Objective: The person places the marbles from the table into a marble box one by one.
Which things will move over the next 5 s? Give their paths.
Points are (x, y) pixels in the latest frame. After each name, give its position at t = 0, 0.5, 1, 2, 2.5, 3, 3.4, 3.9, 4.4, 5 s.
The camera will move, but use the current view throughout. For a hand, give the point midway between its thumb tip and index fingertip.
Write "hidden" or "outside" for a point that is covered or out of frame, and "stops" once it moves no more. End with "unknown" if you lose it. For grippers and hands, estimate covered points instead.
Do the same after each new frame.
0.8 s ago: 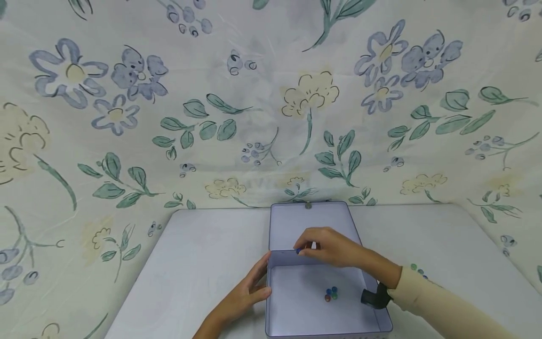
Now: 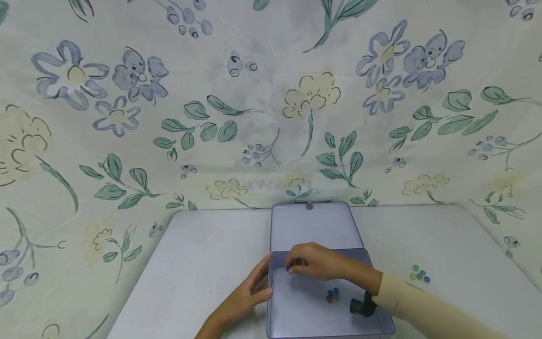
dark blue marble: (288, 269) (287, 275) (290, 283) (293, 294) (295, 296) (297, 301) (295, 301) (319, 298) stops
right hand: (274, 269) (273, 275) (277, 282) (281, 289) (281, 290) (282, 292) (281, 292) (285, 283) (321, 256) (381, 241)

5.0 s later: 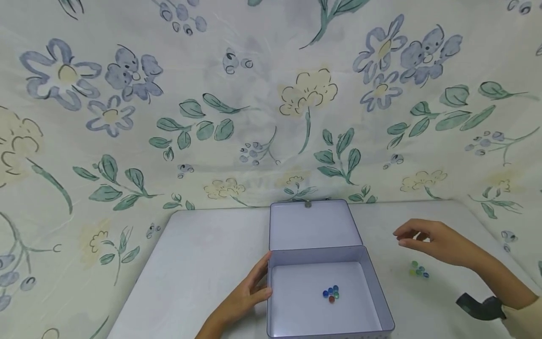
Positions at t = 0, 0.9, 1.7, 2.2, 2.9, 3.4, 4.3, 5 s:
yellow-green marble: (412, 271) (412, 271) (412, 271) (411, 272) (411, 272) (416, 264) (414, 257) (398, 248)
right hand: (381, 239) (400, 269) (397, 275) (394, 271) (393, 270) (399, 263) (396, 255) (380, 248)

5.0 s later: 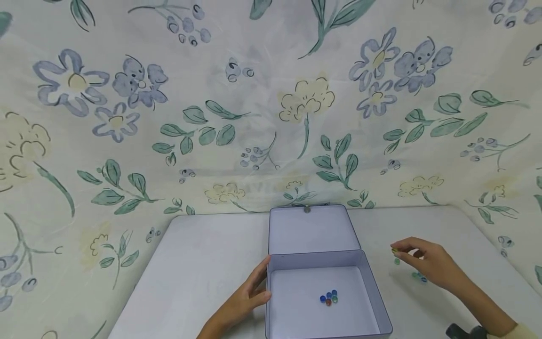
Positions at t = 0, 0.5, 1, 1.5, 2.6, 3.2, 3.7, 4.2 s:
yellow-green marble: (395, 250) (375, 246) (360, 244) (339, 245) (304, 258) (293, 269) (289, 277) (290, 285)
right hand: (377, 250) (359, 247) (345, 244) (323, 245) (290, 258) (279, 269) (276, 277) (276, 284)

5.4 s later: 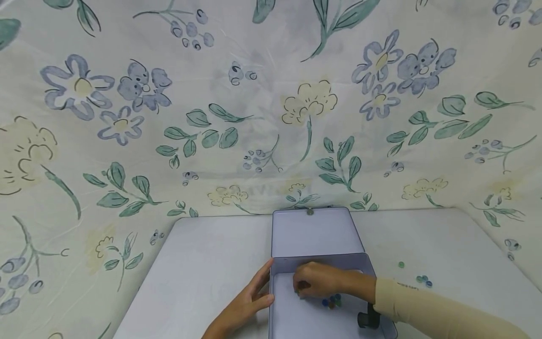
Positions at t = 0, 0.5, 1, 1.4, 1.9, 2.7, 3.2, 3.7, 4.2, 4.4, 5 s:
yellow-green marble: (299, 294) (298, 294) (319, 302) stops
right hand: (284, 292) (284, 292) (287, 280) (310, 266) (349, 246) (386, 246) (390, 252) (388, 260) (387, 263) stops

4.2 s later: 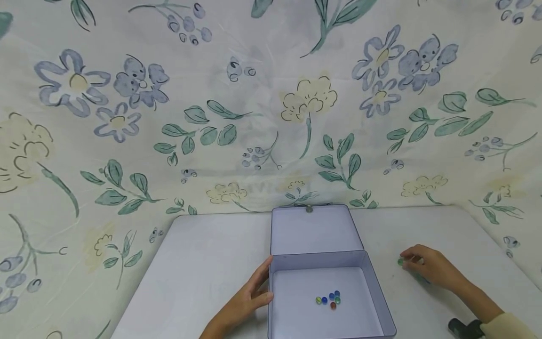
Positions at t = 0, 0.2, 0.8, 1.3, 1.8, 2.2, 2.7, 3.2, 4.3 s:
green marble: (401, 261) (400, 261) (401, 261) (400, 261) (402, 260) (401, 257) (394, 251) (383, 243) (349, 248)
right hand: (386, 260) (385, 260) (384, 262) (383, 262) (385, 260) (384, 258) (377, 250) (367, 242) (332, 249)

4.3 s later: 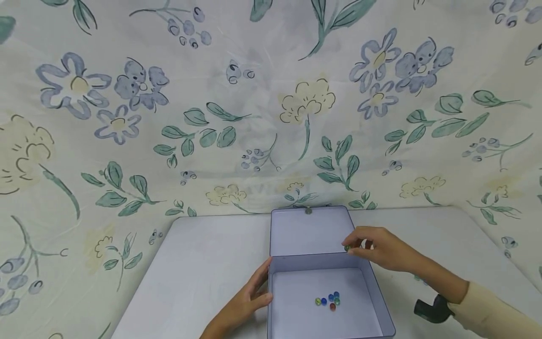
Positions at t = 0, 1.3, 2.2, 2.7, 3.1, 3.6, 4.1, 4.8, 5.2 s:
green marble: (347, 248) (307, 262) (294, 271) (291, 279) (293, 284) (297, 288) (299, 291) stops
right hand: (331, 249) (293, 264) (279, 273) (277, 279) (278, 283) (282, 288) stops

